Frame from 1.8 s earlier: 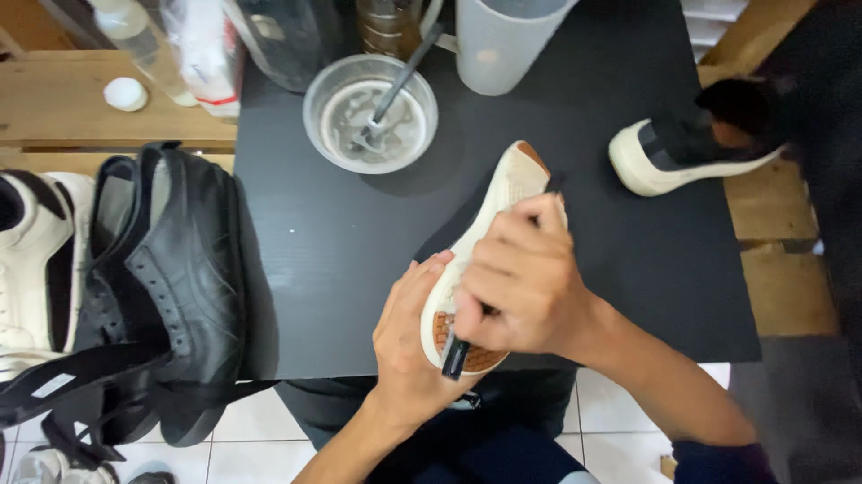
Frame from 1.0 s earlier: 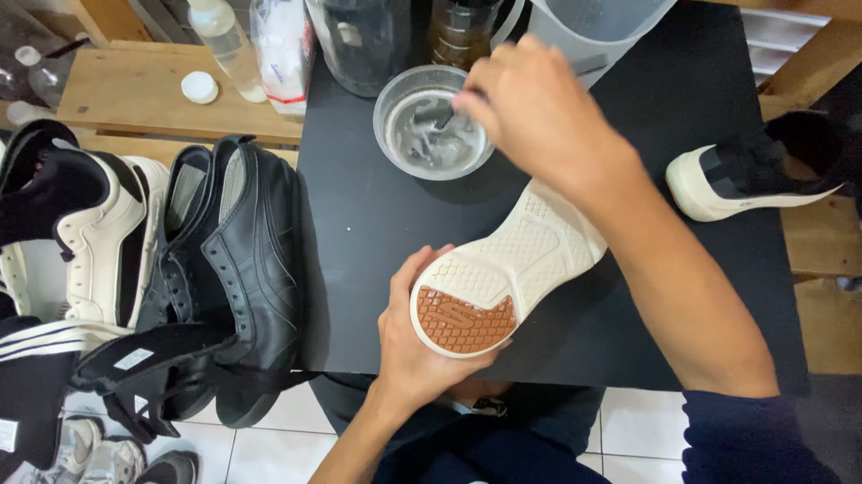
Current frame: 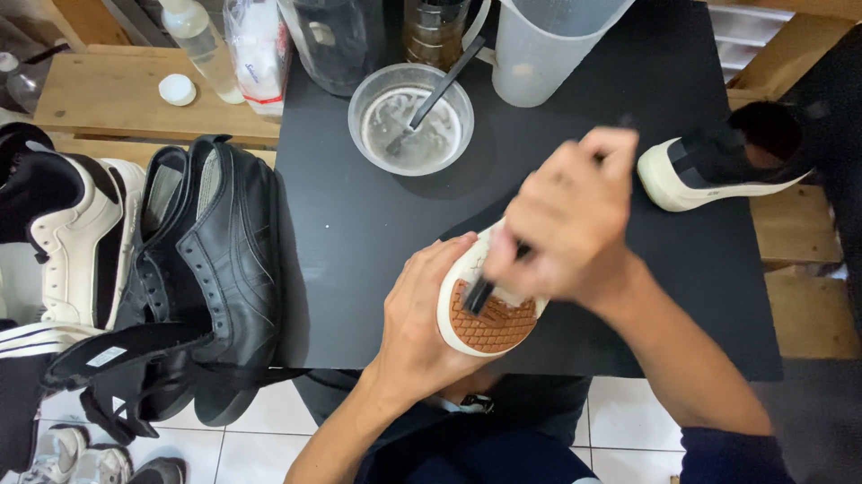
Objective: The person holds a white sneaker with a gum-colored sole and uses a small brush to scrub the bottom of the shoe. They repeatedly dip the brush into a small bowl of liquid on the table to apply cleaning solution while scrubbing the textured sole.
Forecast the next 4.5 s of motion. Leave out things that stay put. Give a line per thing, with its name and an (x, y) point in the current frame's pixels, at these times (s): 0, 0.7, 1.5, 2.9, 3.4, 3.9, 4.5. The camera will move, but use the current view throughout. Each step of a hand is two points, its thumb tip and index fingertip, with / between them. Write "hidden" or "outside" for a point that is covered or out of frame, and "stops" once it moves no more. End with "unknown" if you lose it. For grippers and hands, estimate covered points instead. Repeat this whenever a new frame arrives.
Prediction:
white sneaker with gum sole: (501, 276) (504, 303) (478, 301) (493, 268) (504, 253) (505, 256) (509, 261)
small black scrubbing brush: (545, 226) (554, 227) (540, 254) (541, 266) (529, 291) (525, 294) (572, 250)
left hand: (520, 327)/(466, 244) (519, 337)/(487, 259) (520, 348)/(480, 259) (530, 356)/(472, 254) (478, 303)/(476, 255) (495, 315)/(474, 254) (532, 332)/(468, 252)
right hand: (510, 218)/(533, 237) (530, 229)/(551, 254) (495, 284)/(527, 299) (494, 305)/(527, 260) (496, 312)/(528, 339) (487, 316)/(520, 326) (534, 255)/(562, 280)

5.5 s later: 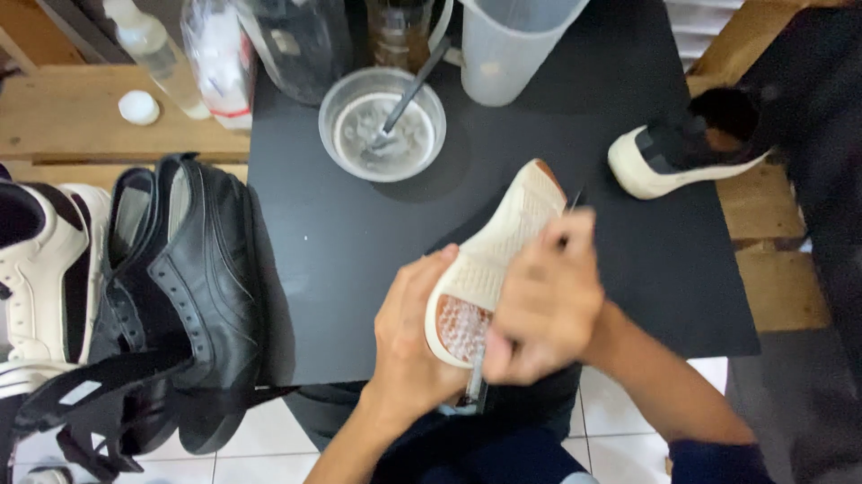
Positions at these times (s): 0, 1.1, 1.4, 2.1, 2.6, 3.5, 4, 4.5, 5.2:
white sneaker with gum sole: (496, 261) (498, 258) (500, 261) (500, 265) (498, 266) (508, 273) (512, 275) (505, 272) (504, 269)
small black scrubbing brush: (528, 301) (564, 256) (539, 303) (532, 311) (539, 311) (565, 346) (578, 333) (565, 286) (569, 290)
left hand: (480, 317)/(448, 255) (505, 334)/(446, 254) (495, 323)/(445, 258) (490, 322)/(445, 268) (492, 330)/(434, 268) (502, 341)/(432, 280) (512, 347)/(444, 284) (519, 353)/(444, 280) (516, 350)/(443, 275)
right hand: (499, 322)/(525, 334) (542, 263)/(561, 280) (517, 324)/(539, 338) (501, 327)/(530, 336) (528, 315)/(547, 334) (546, 323)/(563, 349) (554, 318)/(570, 338) (552, 278)/(566, 297) (559, 275)/(575, 298)

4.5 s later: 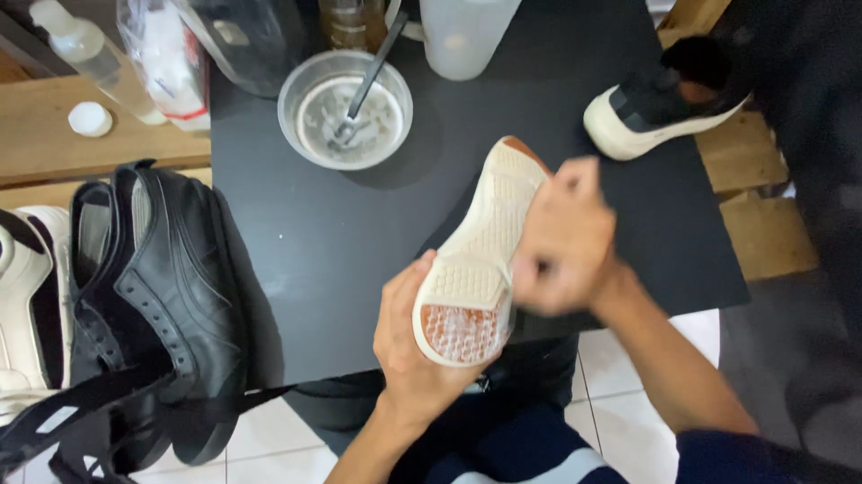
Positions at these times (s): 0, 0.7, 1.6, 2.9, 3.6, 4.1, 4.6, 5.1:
white sneaker with gum sole: (485, 250) (483, 248) (481, 247) (488, 229) (492, 236) (493, 240) (488, 240) (482, 278)
small black scrubbing brush: (547, 258) (550, 262) (530, 285) (517, 280) (529, 280) (541, 265) (531, 257) (509, 219)
left hand: (506, 332)/(423, 266) (504, 329)/(421, 261) (478, 305)/(423, 260) (475, 284)/(436, 233) (480, 298)/(449, 247) (487, 302)/(449, 248) (471, 299)/(453, 253) (496, 312)/(447, 254)
right hand: (533, 251)/(549, 269) (540, 248)/(558, 270) (503, 280)/(527, 299) (490, 290)/(506, 310) (496, 301)/(515, 321) (507, 298)/(550, 278) (511, 277)/(524, 307) (476, 225)/(504, 248)

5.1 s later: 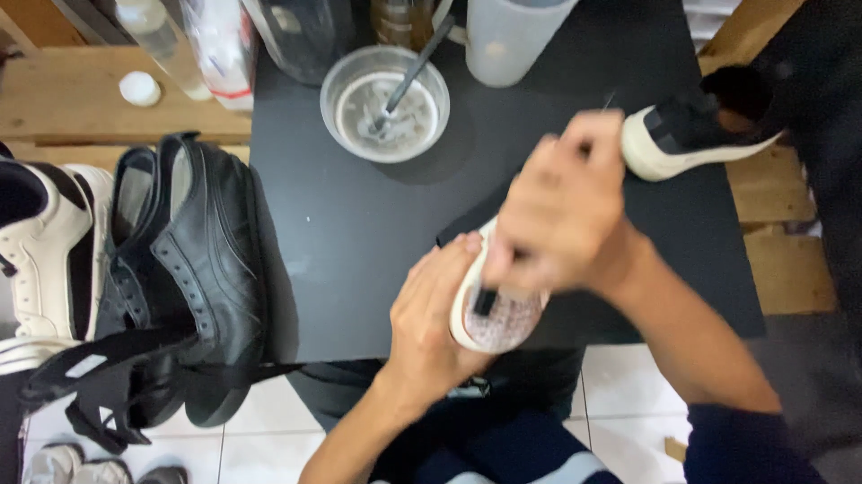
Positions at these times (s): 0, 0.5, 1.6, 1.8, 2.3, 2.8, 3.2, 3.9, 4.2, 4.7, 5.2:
white sneaker with gum sole: (504, 276) (506, 278) (502, 244) (495, 241) (500, 241) (501, 246) (508, 245) (503, 242) (509, 241) (517, 244) (507, 246)
small black scrubbing brush: (541, 218) (541, 202) (560, 221) (557, 228) (587, 210) (576, 207) (599, 219) (588, 212) (563, 258) (554, 266) (559, 227)
left hand: (513, 310)/(473, 248) (515, 314)/(473, 250) (509, 315)/(456, 248) (505, 310)/(444, 243) (500, 308)/(442, 246) (508, 322)/(449, 255) (511, 327)/(459, 257) (492, 311)/(449, 247) (518, 313)/(446, 248) (519, 318)/(464, 260) (511, 323)/(460, 263)
right hand: (508, 220)/(533, 245) (509, 202)/(532, 224) (521, 216)/(548, 244) (522, 226)/(537, 248) (560, 193)/(583, 220) (545, 199)/(570, 225) (563, 214)/(586, 238) (558, 220)/(575, 241) (532, 245)/(558, 270) (527, 250)/(547, 279) (532, 212)/(549, 239)

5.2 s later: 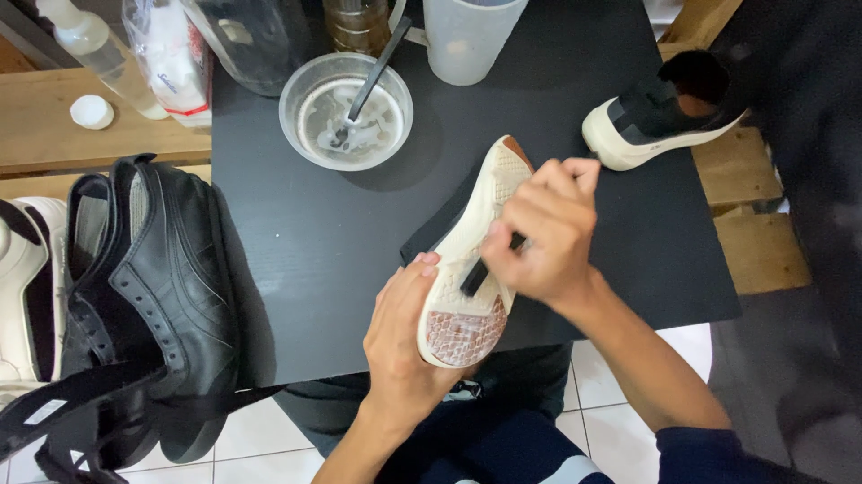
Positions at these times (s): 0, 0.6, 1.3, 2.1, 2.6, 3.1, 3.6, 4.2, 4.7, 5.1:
white sneaker with gum sole: (477, 250) (474, 256) (472, 252) (472, 255) (464, 247) (469, 238) (475, 241) (476, 243) (475, 242) (486, 235)
small black scrubbing brush: (525, 229) (513, 226) (503, 251) (512, 224) (495, 249) (492, 277) (517, 243) (515, 271) (537, 241) (522, 299)
left hand: (488, 327)/(430, 272) (495, 328)/(436, 275) (496, 331)/(431, 277) (490, 330)/(429, 280) (489, 332)/(432, 278) (485, 327)/(447, 278) (498, 322)/(451, 281) (500, 328)/(453, 281) (503, 324)/(452, 272) (445, 310)/(453, 266)
right hand: (497, 215)/(517, 241) (486, 221)/(505, 248) (484, 238)/(497, 269) (487, 213)/(510, 238) (472, 246)/(484, 265) (455, 265)/(485, 288) (493, 231)/(506, 256) (491, 255)/(504, 284) (496, 247)/(519, 265) (481, 313)/(501, 337)

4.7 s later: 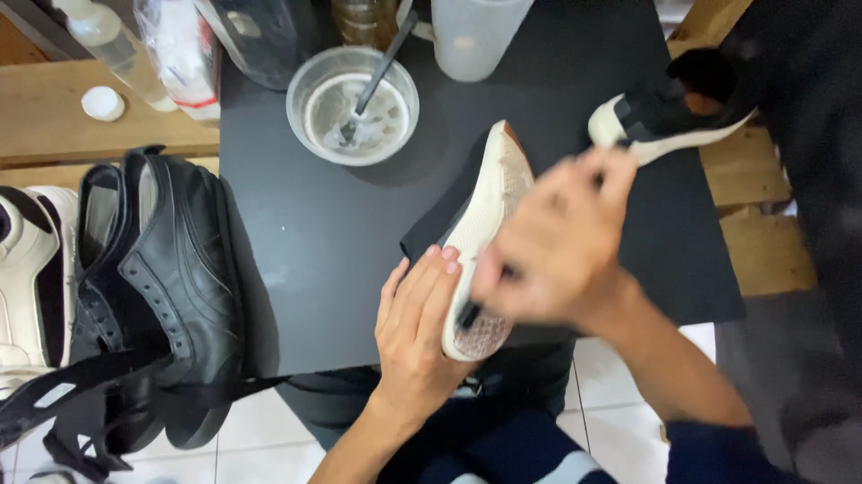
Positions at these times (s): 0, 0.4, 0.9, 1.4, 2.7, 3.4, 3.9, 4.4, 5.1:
small black scrubbing brush: (541, 235) (525, 293) (528, 298) (554, 286) (555, 233) (576, 205) (549, 227) (531, 233) (525, 244)
left hand: (505, 319)/(455, 265) (447, 304)/(457, 260) (466, 301)/(449, 252) (475, 287)/(422, 241) (477, 323)/(405, 251) (486, 332)/(397, 265) (482, 329)/(407, 274) (477, 322)/(427, 282) (485, 321)/(422, 273)
right hand: (500, 241)/(522, 260) (484, 305)/(503, 330) (487, 320)/(510, 343) (508, 286)/(536, 314) (532, 225)/(544, 248) (562, 186)/(564, 214) (528, 206)/(544, 240) (510, 215)/(519, 248) (501, 222)/(517, 257)

